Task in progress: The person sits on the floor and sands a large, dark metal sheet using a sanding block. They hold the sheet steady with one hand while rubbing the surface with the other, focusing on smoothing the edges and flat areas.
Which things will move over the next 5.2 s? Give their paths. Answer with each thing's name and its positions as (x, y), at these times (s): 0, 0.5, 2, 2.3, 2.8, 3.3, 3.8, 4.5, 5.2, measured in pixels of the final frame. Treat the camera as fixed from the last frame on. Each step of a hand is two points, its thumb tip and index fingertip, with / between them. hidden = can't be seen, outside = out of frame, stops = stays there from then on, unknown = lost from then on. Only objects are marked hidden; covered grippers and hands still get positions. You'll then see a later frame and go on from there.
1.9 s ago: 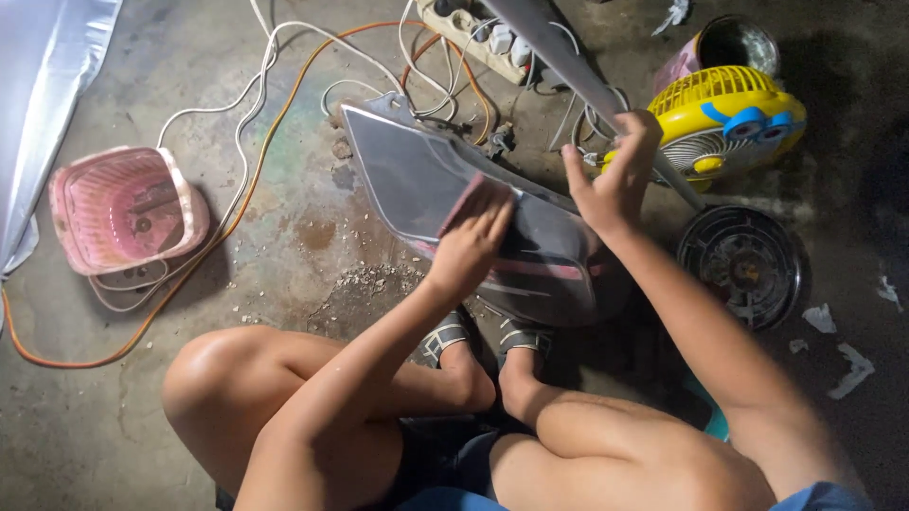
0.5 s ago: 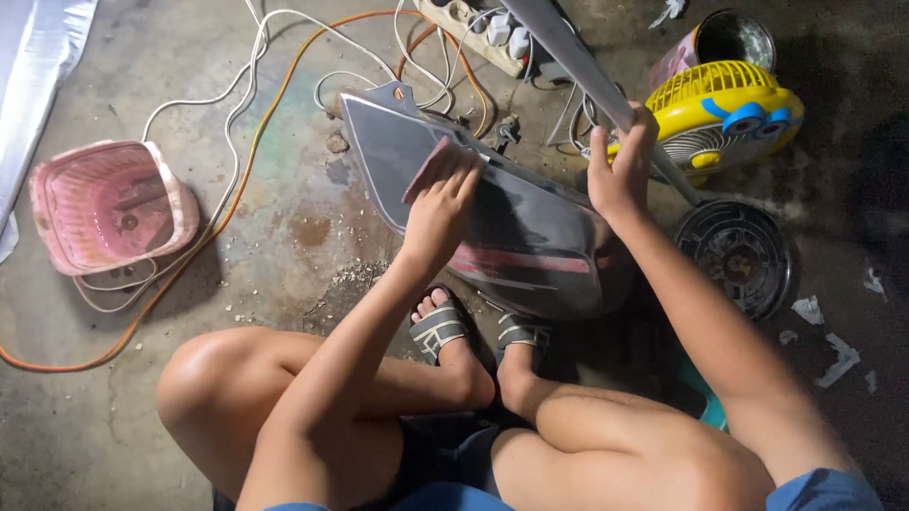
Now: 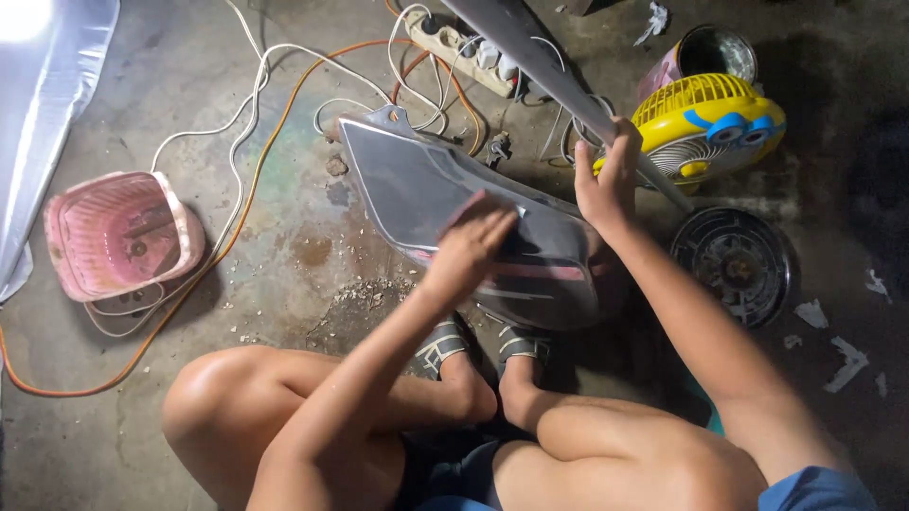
reddish sanding block with sandpaper: (480, 217) (441, 190) (430, 184) (429, 183) (452, 191) (461, 195) (461, 194) (444, 177) (474, 210)
left hand: (495, 249)/(519, 211) (463, 220)/(475, 188) (447, 217)/(467, 172) (454, 210)/(460, 172) (471, 222)/(484, 188) (479, 229)/(491, 189) (479, 222)/(487, 176) (467, 206)/(475, 168) (489, 246)/(508, 208)

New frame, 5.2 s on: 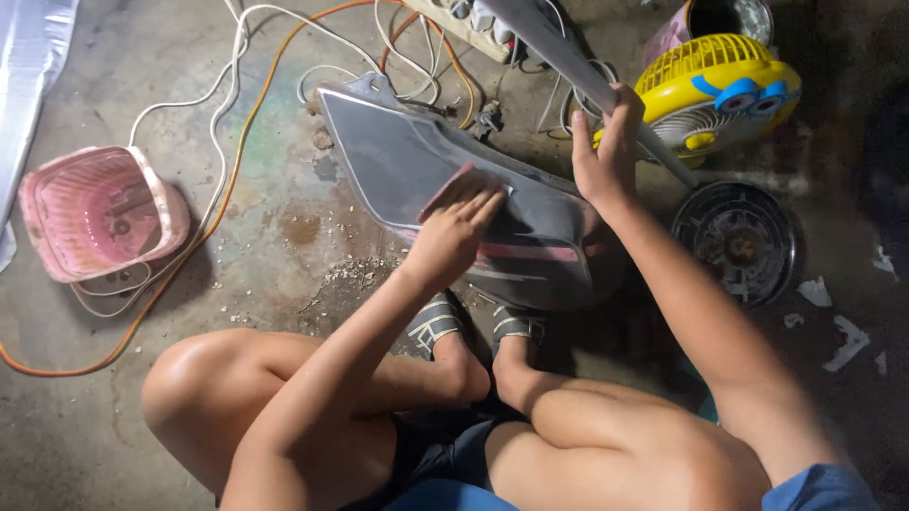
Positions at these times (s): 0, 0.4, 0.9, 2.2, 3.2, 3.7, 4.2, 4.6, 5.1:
reddish sanding block with sandpaper: (463, 193) (430, 172) (443, 173) (445, 177) (448, 255) (532, 202) (461, 164) (453, 141) (507, 189)
left hand: (479, 231)/(498, 191) (454, 207)/(467, 169) (454, 199)/(477, 166) (460, 212)/(487, 175) (465, 293)/(482, 284) (427, 259)/(438, 237) (414, 242)/(421, 220) (371, 166)/(377, 138) (393, 87)/(394, 93)
right hand: (577, 121)/(606, 85) (577, 123)/(607, 88) (573, 116)/(614, 83) (504, 140)/(512, 149) (465, 323)/(436, 256) (547, 237)/(528, 196) (465, 206)/(457, 159) (448, 176)/(445, 136) (507, 222)/(504, 187)

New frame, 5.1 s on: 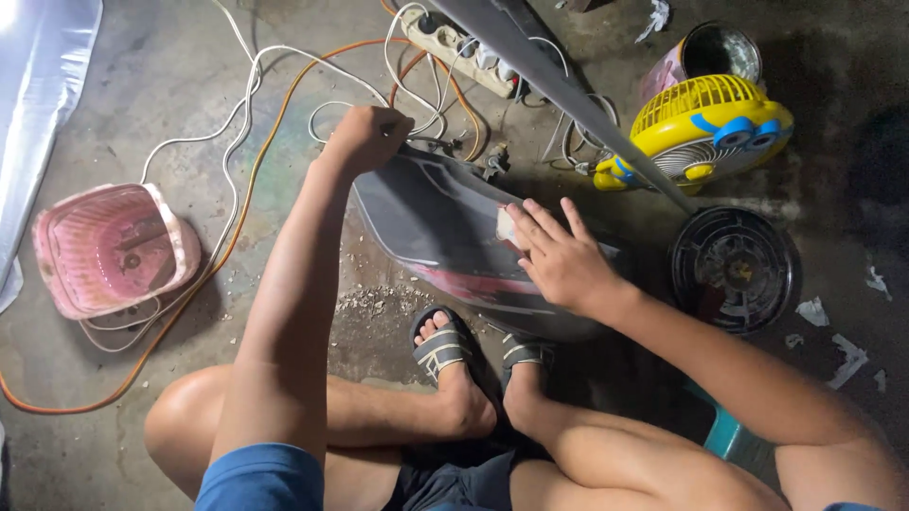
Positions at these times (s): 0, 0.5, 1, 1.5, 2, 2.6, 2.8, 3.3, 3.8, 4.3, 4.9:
reddish sanding block with sandpaper: (518, 226) (515, 228) (509, 216) (491, 223) (488, 236) (459, 233) (418, 204) (415, 200) (410, 204) (417, 207) (454, 218)
left hand: (403, 129)/(403, 133) (365, 190)/(367, 187) (360, 221)/(367, 215) (367, 209)/(375, 205) (340, 181)/(334, 161) (365, 225)/(322, 182) (373, 224)/(327, 187) (376, 228)/(326, 183) (373, 227)/(327, 183) (376, 225)/(330, 183) (371, 229)/(324, 187)
right hand: (519, 258)/(515, 224) (522, 257)/(508, 221) (508, 252)/(494, 215) (462, 239)/(482, 204) (462, 254)/(480, 217) (446, 257)/(437, 221) (405, 235)/(396, 198) (399, 236)/(393, 190) (397, 236)/(390, 194) (413, 239)/(392, 204) (467, 257)/(436, 224)

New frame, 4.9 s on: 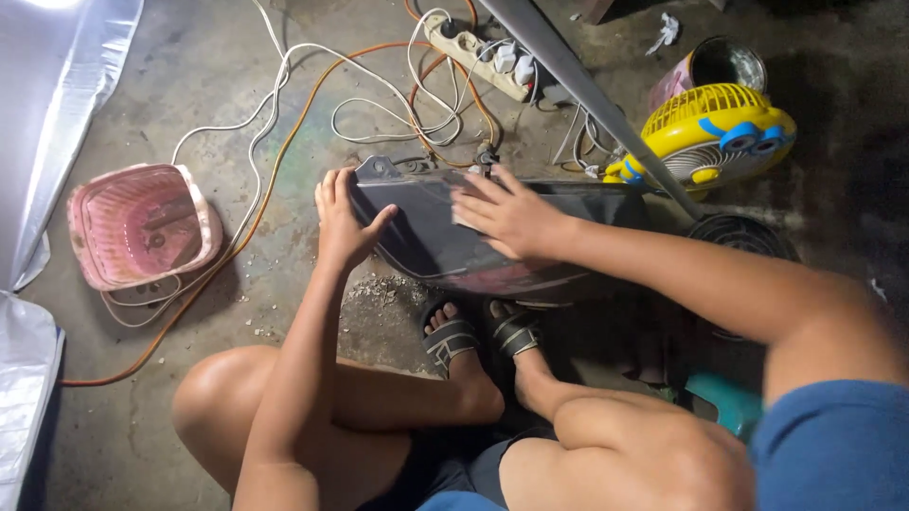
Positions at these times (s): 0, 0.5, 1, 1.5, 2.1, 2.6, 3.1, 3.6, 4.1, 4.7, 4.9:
reddish sanding block with sandpaper: (474, 203) (474, 215) (472, 193) (463, 180) (449, 182) (459, 181) (466, 185) (469, 190) (451, 184) (435, 184) (461, 188)
right hand: (485, 241)/(457, 208) (482, 243)/(457, 216) (479, 222)/(452, 194) (467, 207)/(443, 181) (456, 210)/(431, 184) (471, 212)/(442, 185) (475, 208)/(446, 187) (478, 210)/(450, 190) (461, 209)/(433, 187) (447, 211)/(415, 185) (474, 213)/(442, 189)

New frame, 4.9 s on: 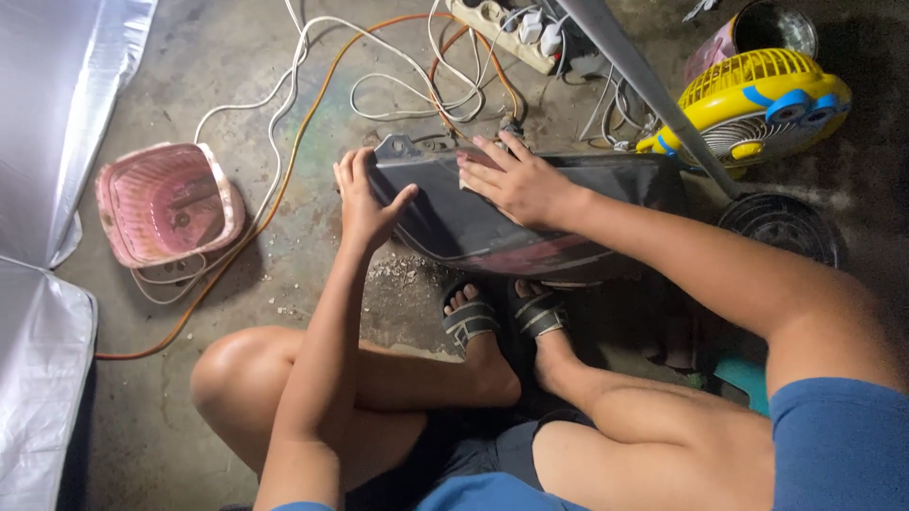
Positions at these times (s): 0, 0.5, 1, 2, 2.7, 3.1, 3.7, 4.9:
reddish sanding block with sandpaper: (479, 170) (473, 163) (458, 163) (475, 164) (475, 163) (479, 166) (474, 166) (466, 168)
right hand: (492, 197)/(459, 171) (486, 190)/(453, 163) (469, 188)/(438, 164) (492, 188)/(457, 167) (489, 187)/(455, 163) (490, 188)/(460, 168) (487, 192)/(457, 168) (482, 193)/(448, 168)

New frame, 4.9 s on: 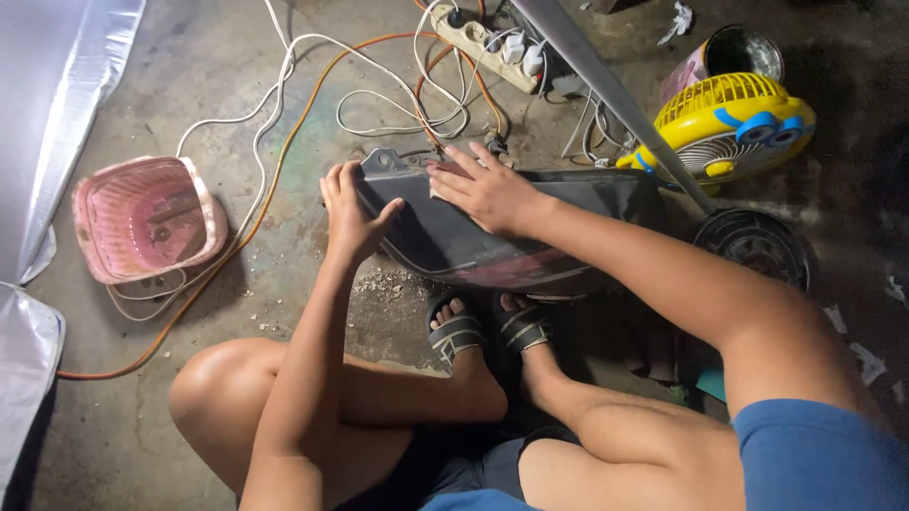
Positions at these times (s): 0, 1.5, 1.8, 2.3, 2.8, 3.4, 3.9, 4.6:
reddish sanding block with sandpaper: (449, 182) (477, 181) (479, 179) (488, 182) (466, 181) (464, 187) (478, 187) (452, 182)
right hand: (465, 206)/(431, 182) (499, 213)/(464, 187) (494, 205)/(464, 180) (506, 211)/(469, 186) (482, 202)/(450, 181) (478, 208)/(447, 188) (491, 210)/(460, 188) (464, 202)/(433, 180)

